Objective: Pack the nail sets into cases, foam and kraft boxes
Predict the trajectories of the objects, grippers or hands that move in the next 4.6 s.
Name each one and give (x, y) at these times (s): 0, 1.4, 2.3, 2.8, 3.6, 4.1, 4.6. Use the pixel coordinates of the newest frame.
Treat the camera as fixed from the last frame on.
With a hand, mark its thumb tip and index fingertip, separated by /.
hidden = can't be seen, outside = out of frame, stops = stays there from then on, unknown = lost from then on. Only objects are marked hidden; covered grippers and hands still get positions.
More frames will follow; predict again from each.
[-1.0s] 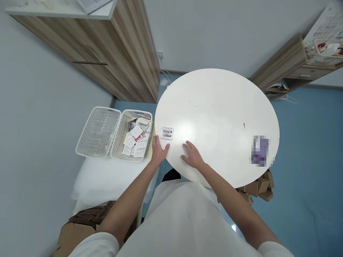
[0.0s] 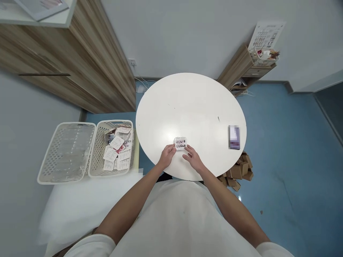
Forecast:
small clear plastic nail set case: (181, 143) (200, 155) (200, 155) (200, 155) (198, 159) hidden hidden
left hand: (175, 148)/(177, 144) (194, 173)/(193, 164) (189, 165)/(190, 164) (186, 160)/(186, 159) (195, 166)/(196, 159) (196, 170)/(195, 166) (189, 158)/(189, 157)
right hand: (183, 155)/(183, 147) (204, 168)/(201, 167) (210, 165)/(209, 166) (206, 159)/(206, 160) (201, 167)/(199, 161) (202, 168)/(199, 165) (200, 157)/(198, 153)

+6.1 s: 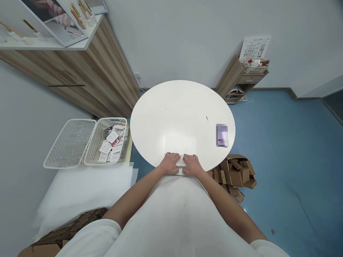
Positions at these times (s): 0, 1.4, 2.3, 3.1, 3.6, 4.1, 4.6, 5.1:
white foam wrapping sheet: (181, 156) (180, 147) (175, 150) (170, 153) (172, 155) (174, 152) (175, 154) (180, 163)
left hand: (177, 167)/(181, 160) (179, 158)/(184, 151) (178, 166)/(183, 156) (166, 159)/(160, 154) (168, 160)/(167, 159) (173, 159)/(174, 158) (173, 165)/(175, 155) (180, 174)/(181, 159)
right hand: (186, 167)/(183, 161) (188, 150)/(194, 142) (185, 154)/(184, 154) (179, 161)/(177, 152) (175, 164)/(174, 154) (174, 163)/(174, 155) (174, 173)/(174, 155) (184, 170)/(181, 160)

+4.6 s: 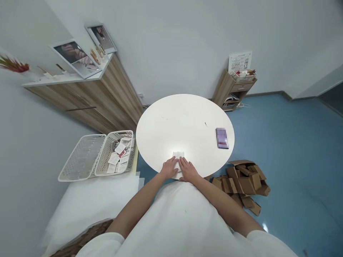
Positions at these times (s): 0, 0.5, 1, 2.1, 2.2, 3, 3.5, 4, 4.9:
white foam wrapping sheet: (178, 159) (183, 167) (182, 159) (177, 155) (172, 153) (145, 140) stops
left hand: (177, 170)/(179, 160) (184, 178)/(185, 163) (181, 162)/(181, 158) (174, 160)/(172, 160) (168, 159)/(168, 159) (144, 148)/(141, 145) (148, 156)/(143, 153) (159, 184)/(158, 183) outside
right hand: (179, 178)/(178, 161) (188, 174)/(184, 165) (185, 157)/(184, 156) (181, 162)/(180, 157) (174, 160)/(175, 155) (144, 148)/(149, 142) (151, 154)/(155, 147) (168, 174)/(166, 173) (110, 248)/(112, 237)

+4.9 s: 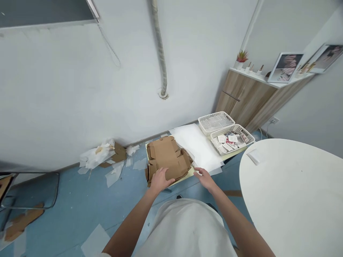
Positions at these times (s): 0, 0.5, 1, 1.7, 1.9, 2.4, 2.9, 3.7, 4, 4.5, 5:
brown kraft mailer box: (168, 158) (167, 160) (166, 155) (176, 166) (180, 166) (218, 173) (288, 223) (293, 221) (294, 223) (294, 219) (290, 220)
left hand: (174, 180)/(169, 170) (169, 184)/(166, 175) (162, 174)/(164, 179) (166, 185)/(163, 177) (168, 186)/(160, 180) (195, 179)/(197, 174) (263, 196)/(260, 189) (274, 199)/(272, 193) (269, 229)/(275, 222) (264, 213)/(267, 218) (266, 206)/(286, 210)
right hand: (194, 173)/(194, 169) (184, 161)/(183, 159) (174, 174)/(174, 172) (195, 170)/(194, 171) (199, 172)/(196, 171) (248, 189)/(241, 189) outside outside outside (339, 253)/outside (327, 242)/(326, 240)

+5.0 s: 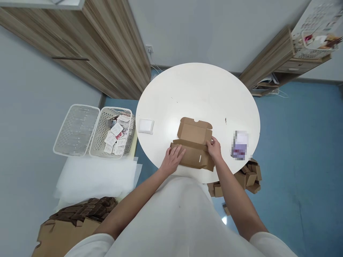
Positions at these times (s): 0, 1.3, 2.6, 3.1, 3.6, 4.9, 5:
brown kraft mailer box: (193, 146) (187, 159) (183, 164) (190, 158) (190, 157) (201, 143) (201, 143)
left hand: (176, 162)/(185, 150) (167, 165)/(169, 156) (171, 182)/(174, 156) (179, 177)/(180, 151) (183, 179)/(182, 152) unknown
right hand: (208, 142)/(208, 137) (190, 176)/(194, 157) (189, 181)/(189, 160) (207, 176)/(216, 166) (202, 168)/(204, 165) (204, 164)/(211, 152) (204, 164)/(212, 151)

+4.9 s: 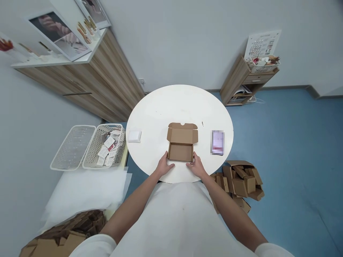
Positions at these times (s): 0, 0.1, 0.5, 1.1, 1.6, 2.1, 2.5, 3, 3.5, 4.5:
white foam wrapping sheet: (135, 136) (135, 136) (135, 136) (135, 136) (134, 137) (140, 143) (168, 148) (181, 152) (179, 154) (178, 153)
right hand: (187, 164)/(194, 152) (187, 164)/(194, 152) (192, 160)/(197, 153) (141, 146)/(146, 145) (136, 137)/(140, 138) (144, 144)/(148, 145) (172, 153)/(175, 150) (185, 160)/(182, 153) (182, 161)/(181, 154) (199, 138)/(190, 137)

